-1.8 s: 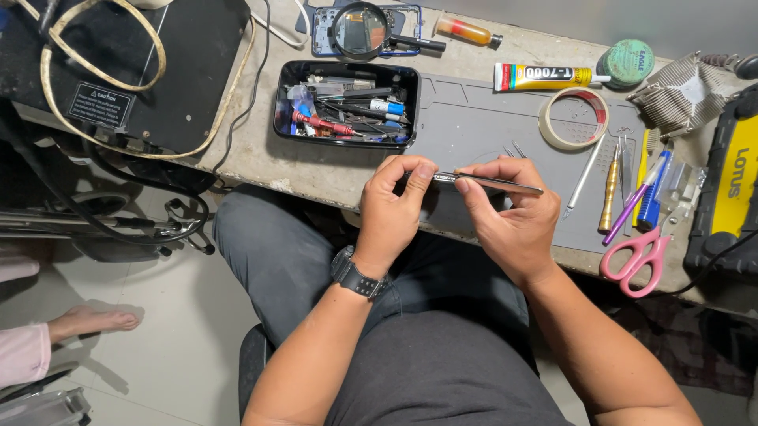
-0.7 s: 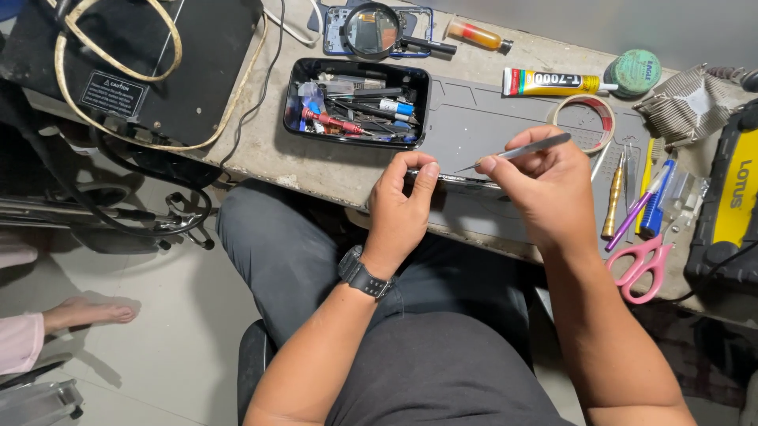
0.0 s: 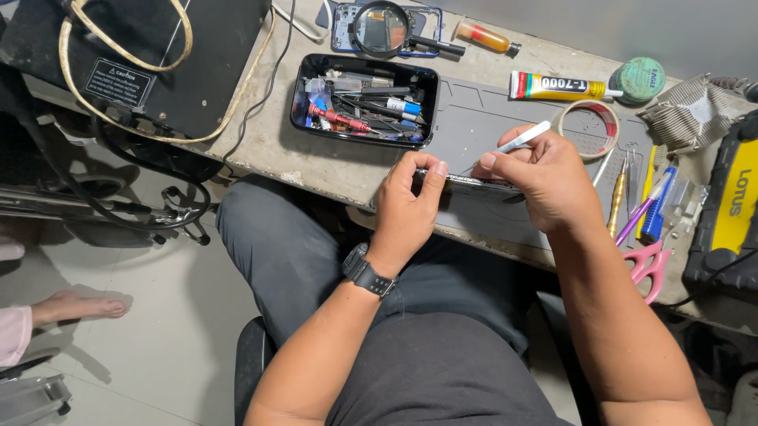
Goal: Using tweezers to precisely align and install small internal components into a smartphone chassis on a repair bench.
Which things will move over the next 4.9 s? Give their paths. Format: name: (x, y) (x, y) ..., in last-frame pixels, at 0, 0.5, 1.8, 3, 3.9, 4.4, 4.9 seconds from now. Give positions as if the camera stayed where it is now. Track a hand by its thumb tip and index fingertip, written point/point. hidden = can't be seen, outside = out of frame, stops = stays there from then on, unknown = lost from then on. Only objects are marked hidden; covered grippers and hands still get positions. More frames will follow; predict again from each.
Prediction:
flat silver metal tweezers: (507, 148) (511, 150) (514, 166) stops
right hand: (486, 157)/(505, 143) (483, 156)/(505, 142) (484, 166)/(510, 158) stops

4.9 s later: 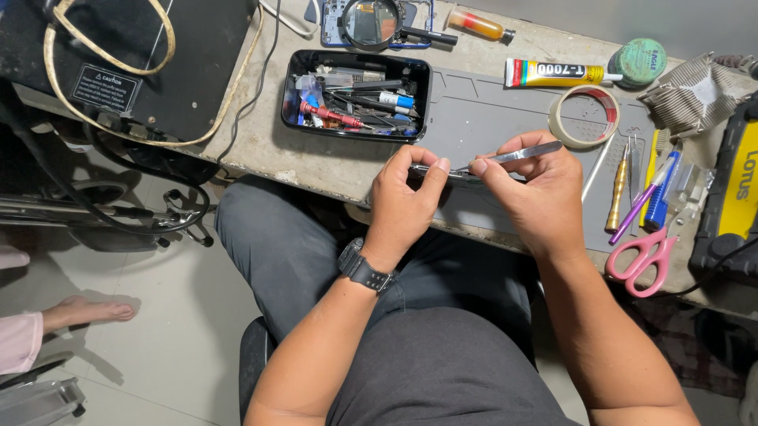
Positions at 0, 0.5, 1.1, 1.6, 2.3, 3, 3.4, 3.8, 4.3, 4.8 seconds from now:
flat silver metal tweezers: (509, 157) (510, 158) (523, 168) (508, 178) stops
right hand: (479, 160)/(502, 151) (478, 160)/(502, 150) (490, 166)/(511, 165) (478, 173)/(495, 171) stops

